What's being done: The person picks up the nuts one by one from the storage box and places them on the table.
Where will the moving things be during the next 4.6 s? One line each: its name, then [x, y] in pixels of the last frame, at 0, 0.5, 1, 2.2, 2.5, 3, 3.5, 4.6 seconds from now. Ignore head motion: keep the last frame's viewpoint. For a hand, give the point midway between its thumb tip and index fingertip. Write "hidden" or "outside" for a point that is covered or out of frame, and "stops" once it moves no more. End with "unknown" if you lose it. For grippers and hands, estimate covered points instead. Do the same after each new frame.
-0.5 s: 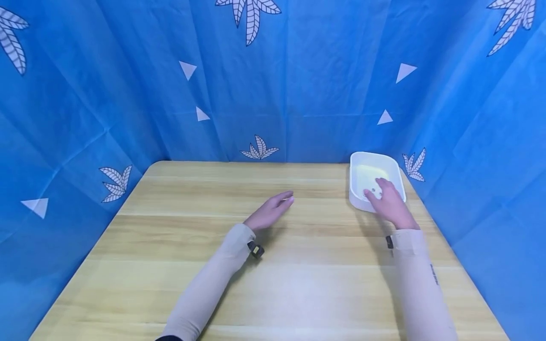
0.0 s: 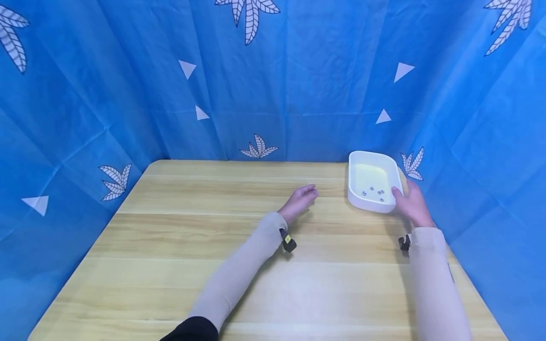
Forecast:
white plastic storage box: [374, 181] [374, 181] [376, 181] [365, 182] [360, 184] [350, 188] [343, 194] [332, 199]
small metal nut: [372, 189] [372, 189] [372, 189] [363, 189] [359, 191] [349, 197] [340, 203] [327, 207]
left hand: [314, 188] [329, 186] [342, 184] [341, 186] [333, 187] [318, 188] [307, 189] [284, 188]
right hand: [402, 182] [401, 187] [392, 189] [386, 194] [378, 200] [362, 210] [342, 220] [382, 186]

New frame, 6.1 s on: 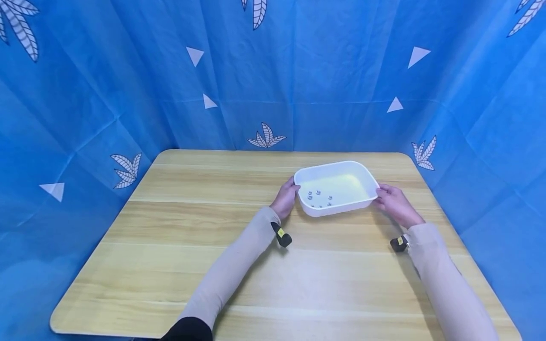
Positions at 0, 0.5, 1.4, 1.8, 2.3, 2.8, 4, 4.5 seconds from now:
white plastic storage box: [336, 189] [333, 187] [328, 187] [325, 187] [323, 186] stops
small metal nut: [330, 197] [327, 196] [323, 195] [318, 195] stops
left hand: [297, 179] [293, 177] [287, 174] [284, 173] [282, 173] [276, 177] [281, 179] [281, 178]
right hand: [373, 187] [369, 188] [365, 191] [361, 191] [358, 192] [357, 190] [356, 175] [355, 174]

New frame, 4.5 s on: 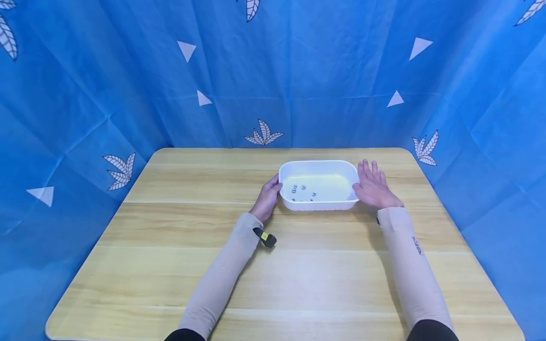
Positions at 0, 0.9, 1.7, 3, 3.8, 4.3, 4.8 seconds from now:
white plastic storage box: [319, 186] [319, 185] [302, 185] [262, 182] stops
small metal nut: [314, 194] [314, 195] [296, 194] [258, 191] stops
left hand: [279, 177] [278, 177] [259, 172] [219, 172] stops
right hand: [355, 172] [355, 172] [338, 175] [303, 169] unknown

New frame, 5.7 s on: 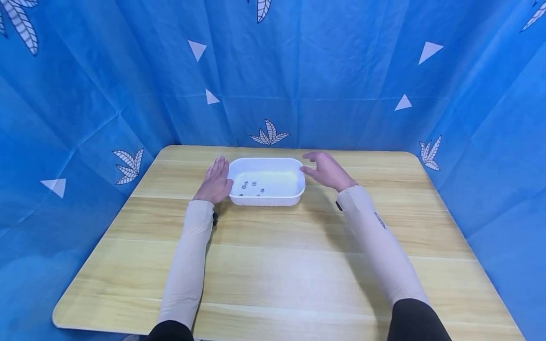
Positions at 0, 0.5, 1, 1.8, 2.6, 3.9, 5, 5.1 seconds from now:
right hand: [298, 163] [280, 170] [267, 178] [260, 183] [252, 185] stops

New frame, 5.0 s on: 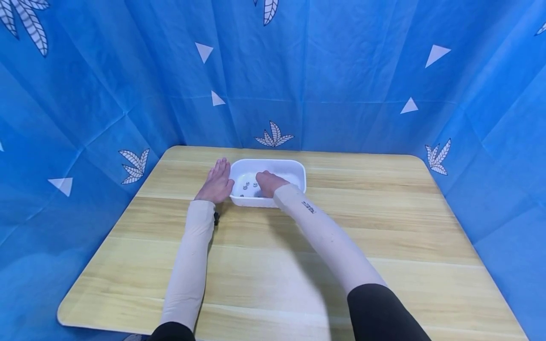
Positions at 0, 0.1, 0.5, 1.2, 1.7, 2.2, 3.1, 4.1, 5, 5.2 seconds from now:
small metal nut: hidden hidden hidden hidden hidden [271, 187] [279, 183] [285, 180] [297, 175] [300, 175]
right hand: [256, 188] [256, 188] [259, 188] [263, 188] [265, 187] [267, 187] [274, 184] [281, 179] [293, 174] [296, 174]

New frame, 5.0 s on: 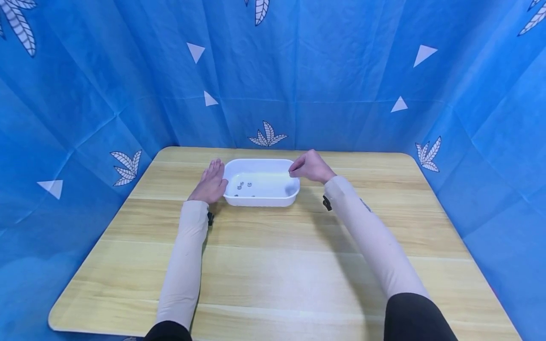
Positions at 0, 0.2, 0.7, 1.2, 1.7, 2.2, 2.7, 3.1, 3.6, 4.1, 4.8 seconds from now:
small metal nut: [290, 174] [293, 174] [302, 175] [308, 181] [309, 191] [307, 194] stops
right hand: [287, 174] [290, 173] [298, 173] [304, 179] [306, 189] [304, 193] [302, 195] [302, 195] [302, 195] [302, 194] [292, 168]

